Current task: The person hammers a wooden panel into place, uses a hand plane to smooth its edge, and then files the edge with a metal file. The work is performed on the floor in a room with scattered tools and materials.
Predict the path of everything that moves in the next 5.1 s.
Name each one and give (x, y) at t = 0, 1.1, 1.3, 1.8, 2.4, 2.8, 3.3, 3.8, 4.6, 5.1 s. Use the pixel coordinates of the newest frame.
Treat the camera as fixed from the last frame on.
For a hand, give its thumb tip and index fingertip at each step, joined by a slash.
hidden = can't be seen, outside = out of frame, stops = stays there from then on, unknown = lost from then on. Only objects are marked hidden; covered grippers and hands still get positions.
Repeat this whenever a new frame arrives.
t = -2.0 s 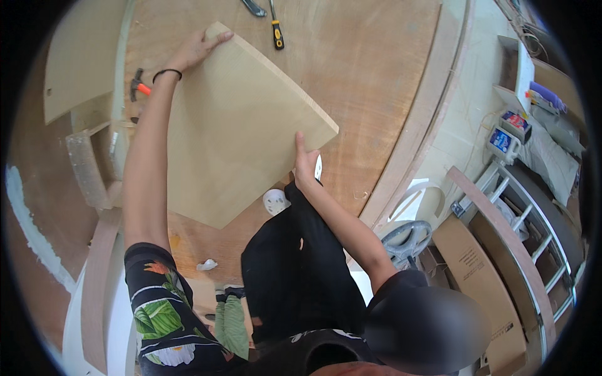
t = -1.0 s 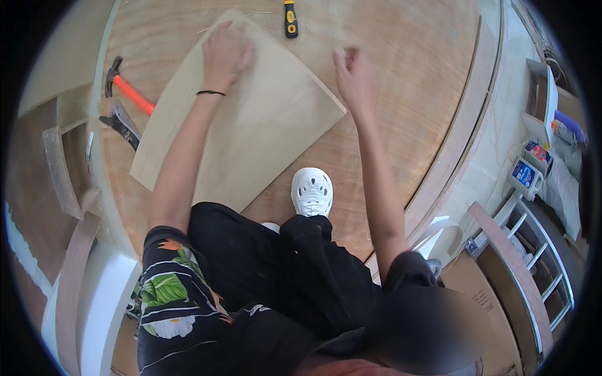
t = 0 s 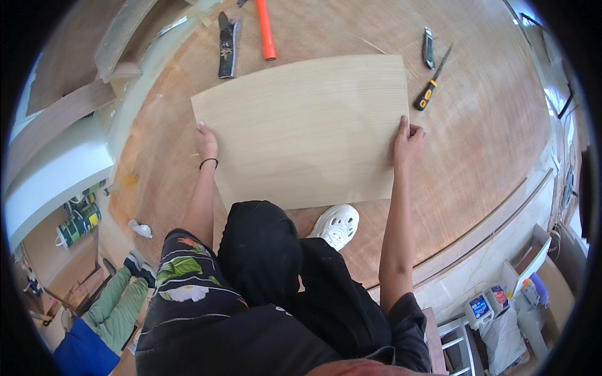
light wooden panel: (306, 132) (318, 142) (331, 137) (324, 138) (328, 139) (329, 138) (328, 137) (329, 136) (332, 139) (346, 141)
metal utility knife: (428, 47) (436, 147) (428, 206) (406, 223) (402, 203) (394, 194) (394, 194) (396, 193) (406, 225) (413, 218)
left hand: (203, 122)/(203, 130) (387, 146)/(386, 135) (387, 177)/(398, 165) (385, 182)/(395, 171) (380, 184)/(389, 180) (379, 183)/(391, 181) (377, 183)/(391, 182) (380, 183)/(391, 181) (383, 178)/(394, 170) (388, 181)/(397, 169)
right hand: (403, 120)/(408, 130) (434, 138)/(431, 130) (425, 218)/(417, 211) (398, 229)/(394, 226) (392, 199)/(396, 201) (382, 197)/(389, 194) (384, 196)/(390, 194) (388, 198)/(392, 192) (400, 219)/(402, 217) (397, 217)/(398, 210)

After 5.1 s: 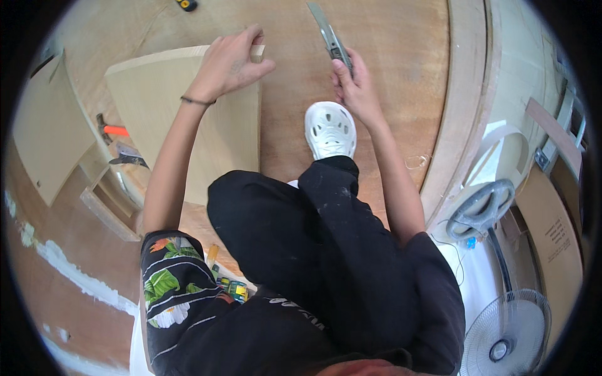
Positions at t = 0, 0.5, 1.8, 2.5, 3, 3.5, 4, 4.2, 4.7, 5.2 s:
light wooden panel: (179, 122) (104, 205) (124, 319) (132, 316) (137, 320) (135, 318) (133, 321) stops
metal utility knife: (333, 43) (297, 61) (127, 84) (98, 155) stops
metal file with black and yellow handle: (186, 4) (186, 4) (186, 4) outside (63, 306) (57, 267) (62, 276) (57, 290) (61, 304) (61, 288)
left hand: (263, 62)/(254, 46) (166, 175)/(148, 152) (138, 368)/(134, 355) (86, 308)/(87, 314) (100, 332)/(92, 324) (104, 329)/(97, 332) (104, 334)/(100, 327) (112, 337)/(101, 331) (108, 320)/(95, 329) (106, 311)/(93, 327)
right hand: (332, 61)/(333, 52) (308, 56)/(311, 77) (159, 57)/(141, 51) (144, 17)/(155, 16) (125, 352)/(105, 323) (117, 320)/(99, 304) (121, 327)/(107, 319) (106, 327)/(94, 322) (102, 343)/(92, 329) (99, 329)/(89, 320)

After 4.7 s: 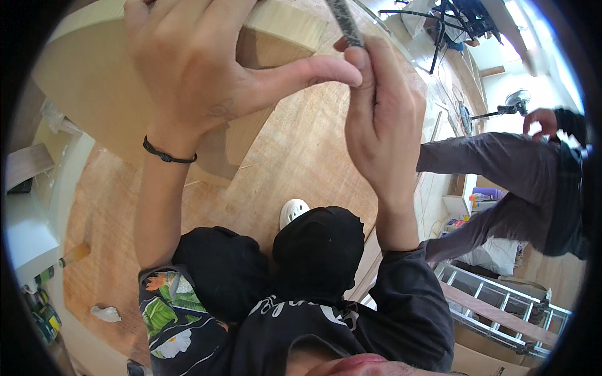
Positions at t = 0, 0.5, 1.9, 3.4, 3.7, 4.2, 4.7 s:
light wooden panel: (141, 99) (151, 92) (127, 104) (137, 99) (137, 94) (138, 101) (143, 106)
metal file with black and yellow handle: (343, 19) (335, 31) (328, 35) (323, 47) (331, 43) (351, 27) (358, 19)
left hand: (324, 81)/(265, 1) (305, 75)/outside (293, 64)/outside outside outside (247, 23)/outside (262, 10)/outside
right hand: (356, 61)/(346, 52) (346, 69)/(343, 58) (328, 83)/(334, 88) (324, 99)/(321, 97) (340, 82)/(339, 102) (347, 70)/(357, 87) (356, 59)/(365, 82)

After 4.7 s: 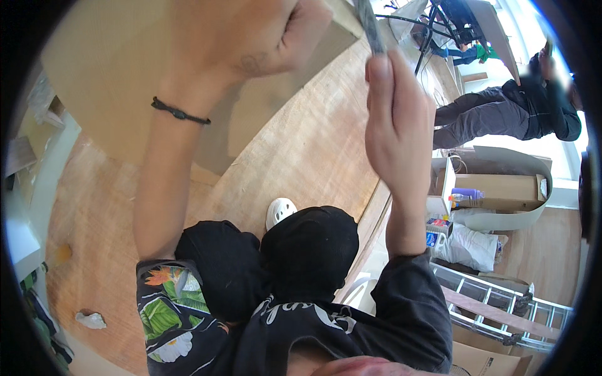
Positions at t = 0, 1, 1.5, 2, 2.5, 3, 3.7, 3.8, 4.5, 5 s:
light wooden panel: (155, 85) (155, 69) (171, 64) (235, 76) (208, 91) (207, 98) (206, 94) (205, 90) (196, 99) (209, 88)
metal file with black and yellow handle: (370, 25) (379, 18) (360, 30) (365, 65) (283, 49) (265, 34) (258, 32) (288, 12) (324, 23) (347, 32)
left hand: (295, 5)/outside outside (291, 5)/outside outside outside outside outside outside outside/(153, 6) outside
right hand: (372, 62)/(374, 83) (382, 39)/(369, 56) (356, 41)/(353, 59) (365, 109)/(356, 78) (314, 113)/(311, 91) (286, 100)/(288, 87) (288, 79)/(293, 67) (289, 76)/(293, 73) (281, 1)/(258, 11) (322, 14)/(310, 9)

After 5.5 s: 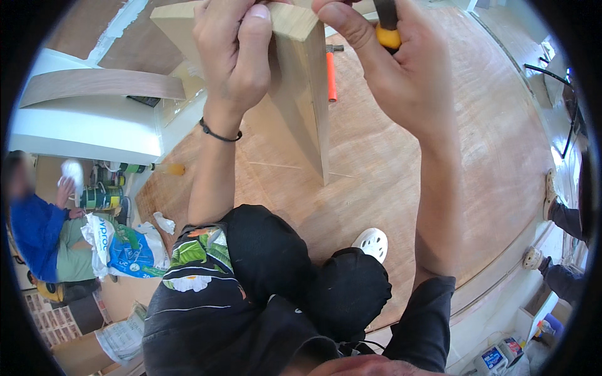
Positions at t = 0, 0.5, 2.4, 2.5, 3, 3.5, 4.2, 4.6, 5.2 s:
light wooden panel: (277, 89) (280, 101) (223, 93) (225, 93) (233, 84) (231, 84) (232, 84) (231, 84) (229, 89)
metal file with black and yellow handle: (387, 21) (407, 31) (399, 55) (401, 40) (394, 44) (415, 73) (405, 39) (408, 21) (404, 70)
left hand: (267, 13)/(276, 8) (326, 22)/(312, 20) (303, 17)/(305, 0) (305, 17)/outside (315, 10)/(313, 4) (379, 27)/(312, 19) (397, 8)/(324, 9) outside/(327, 6) outside/(318, 13)
right hand: outside (401, 18)/(386, 40) (385, 104)/(404, 139) (387, 101)/(407, 137) (384, 89)/(408, 120) (397, 121)/(417, 146) (398, 78)/(420, 109) (396, 60)/(422, 89) (392, 104)/(414, 130)

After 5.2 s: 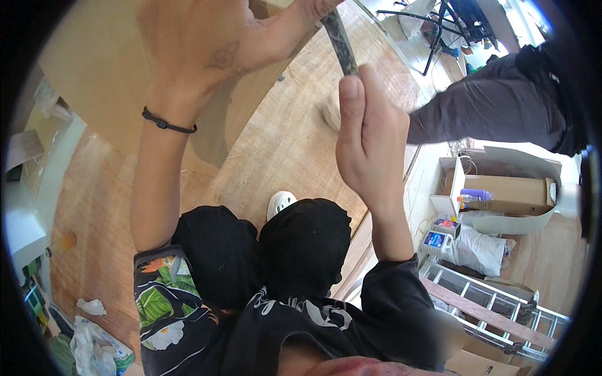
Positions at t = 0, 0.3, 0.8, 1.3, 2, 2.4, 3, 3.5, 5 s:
light wooden panel: (146, 80) (147, 79) (148, 72) (147, 76) (145, 86) (141, 79) (196, 98) (181, 85) (179, 77)
metal file with black and yellow handle: (339, 39) (334, 23) (333, 42) (335, 40) (322, 18) (322, 31) (305, 43) (369, 24) (326, 39)
right hand: (337, 68)/(342, 87) (329, 54)/(337, 74) (328, 74)/(340, 93) (330, 72)/(346, 94) (330, 53)/(339, 81) (338, 76)/(342, 106) (323, 108)/(338, 122) (351, 61)/(353, 83) (338, 101)/(354, 117)

